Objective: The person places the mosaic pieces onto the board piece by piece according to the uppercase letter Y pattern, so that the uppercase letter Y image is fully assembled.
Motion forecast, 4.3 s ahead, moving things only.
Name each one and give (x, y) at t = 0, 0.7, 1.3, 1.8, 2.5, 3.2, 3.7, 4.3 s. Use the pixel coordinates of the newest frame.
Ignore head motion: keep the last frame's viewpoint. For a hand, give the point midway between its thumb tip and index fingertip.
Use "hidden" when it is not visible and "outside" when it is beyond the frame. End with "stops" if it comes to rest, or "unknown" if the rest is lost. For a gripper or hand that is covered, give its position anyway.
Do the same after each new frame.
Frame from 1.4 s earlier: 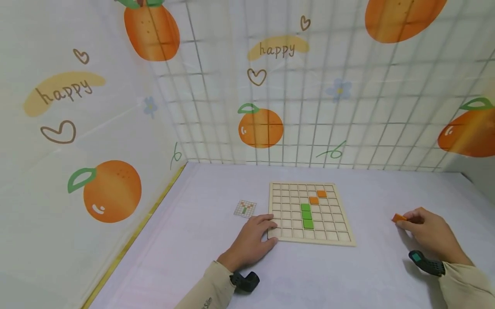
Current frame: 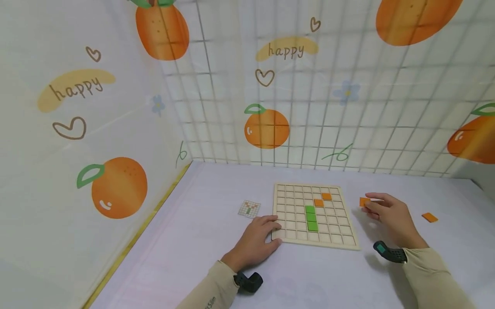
orange square mosaic tile: (364, 202) (334, 195) (321, 193) (316, 192) (308, 192) (304, 196) (302, 198) (302, 200)
right hand: (364, 197) (334, 192) (320, 191) (314, 190) (307, 190) (303, 194) (301, 196) (299, 198)

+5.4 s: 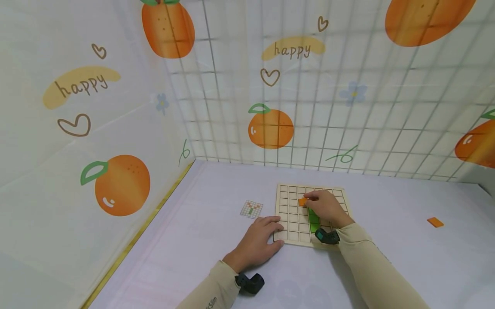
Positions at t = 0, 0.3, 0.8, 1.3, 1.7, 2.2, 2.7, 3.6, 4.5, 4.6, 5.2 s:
right hand: (303, 198) (302, 199) (302, 200) (309, 191) (312, 189) (319, 186) (342, 188) (404, 200) (460, 216) (456, 218) (442, 226)

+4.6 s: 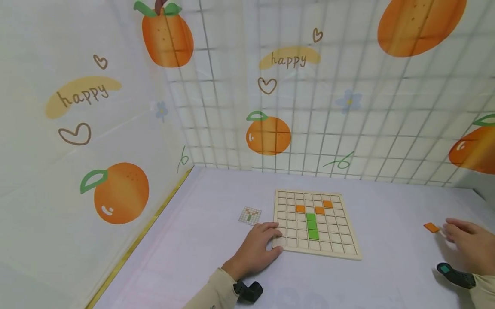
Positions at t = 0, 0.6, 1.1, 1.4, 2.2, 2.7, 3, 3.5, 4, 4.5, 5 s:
orange square mosaic tile: (432, 227) (431, 228) (430, 227) (429, 226) (419, 219) (395, 208) (381, 205) (361, 200) (345, 198) (340, 198) (327, 199)
right hand: (451, 222) (439, 231) (436, 231) (436, 229) (424, 217) (395, 205) (381, 201) (359, 196) (344, 194) (339, 195) (326, 196)

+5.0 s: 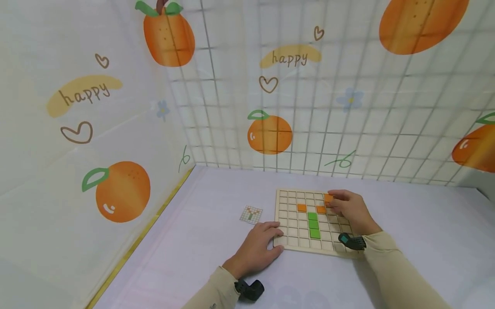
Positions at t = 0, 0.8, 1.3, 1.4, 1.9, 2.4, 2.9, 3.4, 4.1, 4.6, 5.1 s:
orange square mosaic tile: (329, 198) (317, 196) (311, 195) (309, 195) (300, 194) (295, 197) (293, 199) stops
right hand: (327, 196) (316, 194) (310, 193) (308, 193) (299, 192) (293, 195) (292, 195) (292, 196) (292, 197) (292, 194) (305, 187)

